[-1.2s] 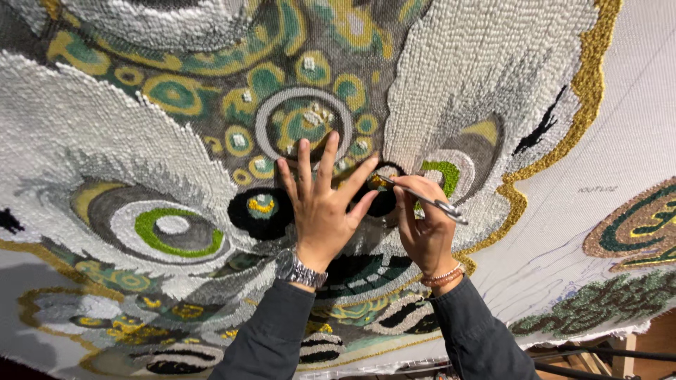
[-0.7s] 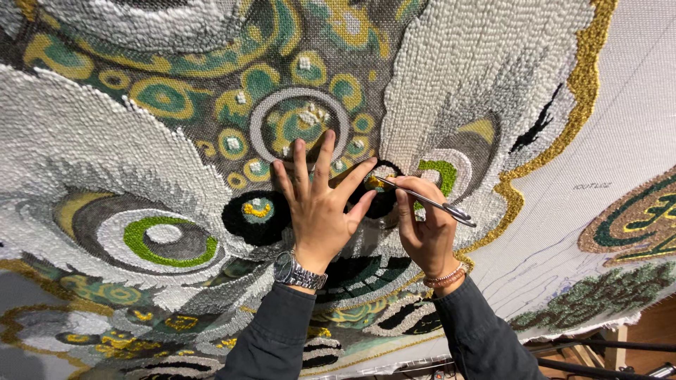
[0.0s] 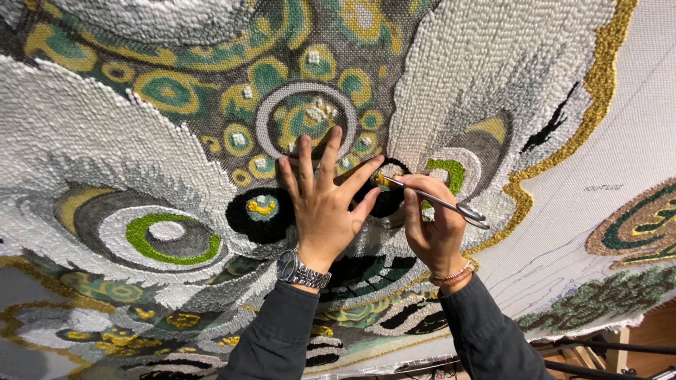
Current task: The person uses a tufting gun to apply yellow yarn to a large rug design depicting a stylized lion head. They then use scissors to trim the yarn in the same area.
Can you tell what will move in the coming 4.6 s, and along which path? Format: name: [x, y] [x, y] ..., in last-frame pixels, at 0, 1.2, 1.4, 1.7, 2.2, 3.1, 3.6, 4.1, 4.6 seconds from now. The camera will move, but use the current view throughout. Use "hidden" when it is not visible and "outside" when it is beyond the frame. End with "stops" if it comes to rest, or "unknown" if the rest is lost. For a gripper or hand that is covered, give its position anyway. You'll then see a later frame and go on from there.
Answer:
small silver scissors: [436, 201] [433, 197] [433, 200] [425, 196] [423, 199] [430, 203] [430, 201] [430, 203] [422, 195]

